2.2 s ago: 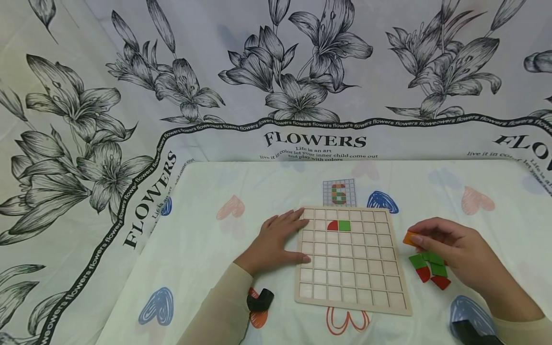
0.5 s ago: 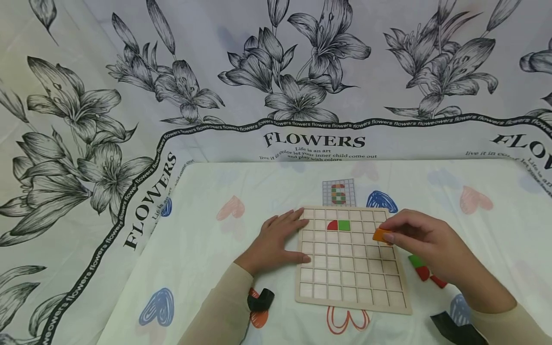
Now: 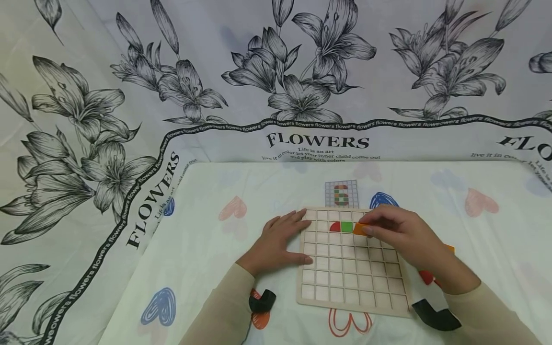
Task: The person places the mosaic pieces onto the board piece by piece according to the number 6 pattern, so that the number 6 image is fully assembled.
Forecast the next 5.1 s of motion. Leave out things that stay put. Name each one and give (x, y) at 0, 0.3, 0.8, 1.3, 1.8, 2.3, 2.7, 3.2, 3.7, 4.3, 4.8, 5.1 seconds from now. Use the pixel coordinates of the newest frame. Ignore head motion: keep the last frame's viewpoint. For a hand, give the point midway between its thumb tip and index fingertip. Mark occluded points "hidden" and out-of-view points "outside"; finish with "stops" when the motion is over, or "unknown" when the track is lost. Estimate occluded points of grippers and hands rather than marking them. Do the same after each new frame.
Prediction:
orange square mosaic tile: (361, 229) (352, 223) (341, 225) (336, 236) stops
right hand: (358, 228) (350, 223) (340, 224) (333, 234) (332, 237) (333, 235) (332, 235) (332, 232) (336, 221) (345, 210) (357, 205) (372, 207)

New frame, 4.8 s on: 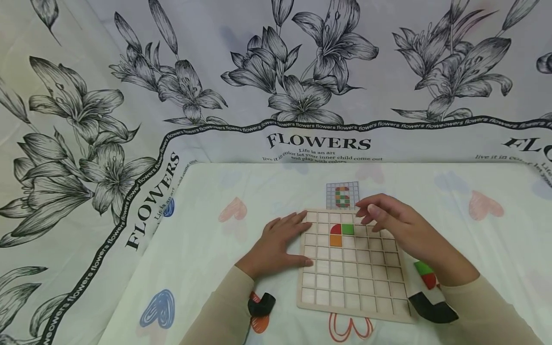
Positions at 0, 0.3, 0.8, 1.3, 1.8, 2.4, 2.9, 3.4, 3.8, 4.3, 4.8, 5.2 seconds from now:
green square mosaic tile: (423, 267) (423, 267) (423, 267) (423, 267) (423, 267) (423, 267) (423, 267) (423, 265) (426, 262) (428, 254) (435, 242) (436, 242)
right hand: (358, 209) (373, 211) (392, 221) (414, 229) (423, 233) (426, 240) (417, 256) (417, 266) (421, 265) (423, 255) (430, 243) (430, 242)

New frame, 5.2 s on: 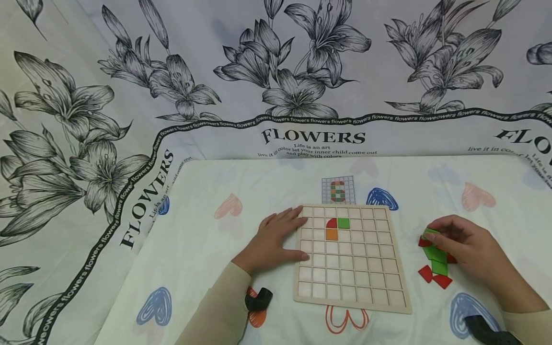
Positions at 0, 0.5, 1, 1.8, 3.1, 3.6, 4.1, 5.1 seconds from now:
green square mosaic tile: (430, 234) (428, 235) (427, 236) (425, 237) (415, 241) (411, 242) (400, 242) (361, 232)
right hand: (424, 234) (423, 234) (422, 235) (421, 236) (410, 240) (407, 243) (396, 243) (356, 233)

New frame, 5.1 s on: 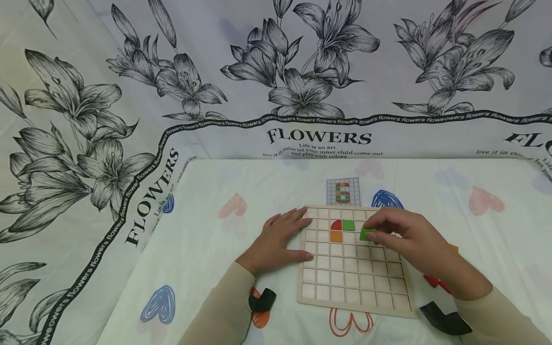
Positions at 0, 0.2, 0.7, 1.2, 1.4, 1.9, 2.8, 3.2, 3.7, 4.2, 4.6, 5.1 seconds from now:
green square mosaic tile: (367, 234) (362, 230) (344, 232) (338, 243) (337, 246) stops
right hand: (363, 235) (356, 231) (338, 232) (333, 242) (333, 244) (333, 247) (330, 245) (330, 237) (333, 229) (339, 225) (343, 220) (353, 212)

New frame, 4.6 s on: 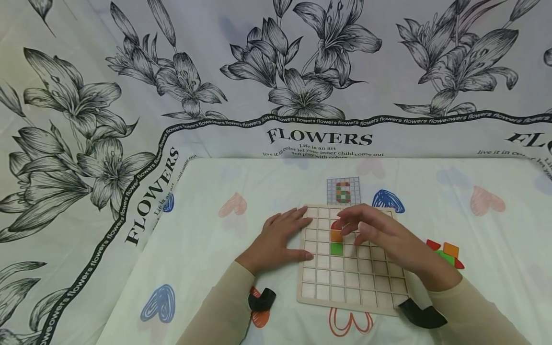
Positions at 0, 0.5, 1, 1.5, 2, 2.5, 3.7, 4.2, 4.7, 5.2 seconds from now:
green square mosaic tile: hidden hidden hidden hidden (447, 260) (447, 260) (447, 260) (447, 260) (447, 254) (450, 247)
right hand: (342, 222) (352, 214) (372, 212) (392, 217) (412, 219) (428, 223) (448, 229) (440, 244) stops

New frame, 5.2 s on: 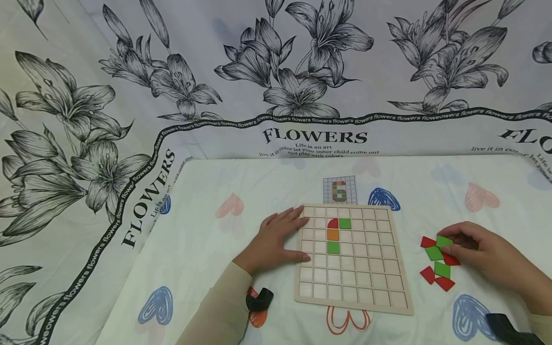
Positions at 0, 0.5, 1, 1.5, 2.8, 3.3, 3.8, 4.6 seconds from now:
green square mosaic tile: (444, 242) (447, 239) (450, 236) (449, 235) (443, 235) (436, 237) (429, 239) (410, 247)
right hand: (436, 243) (442, 238) (445, 234) (446, 232) (442, 233) (437, 235) (430, 237) (410, 247)

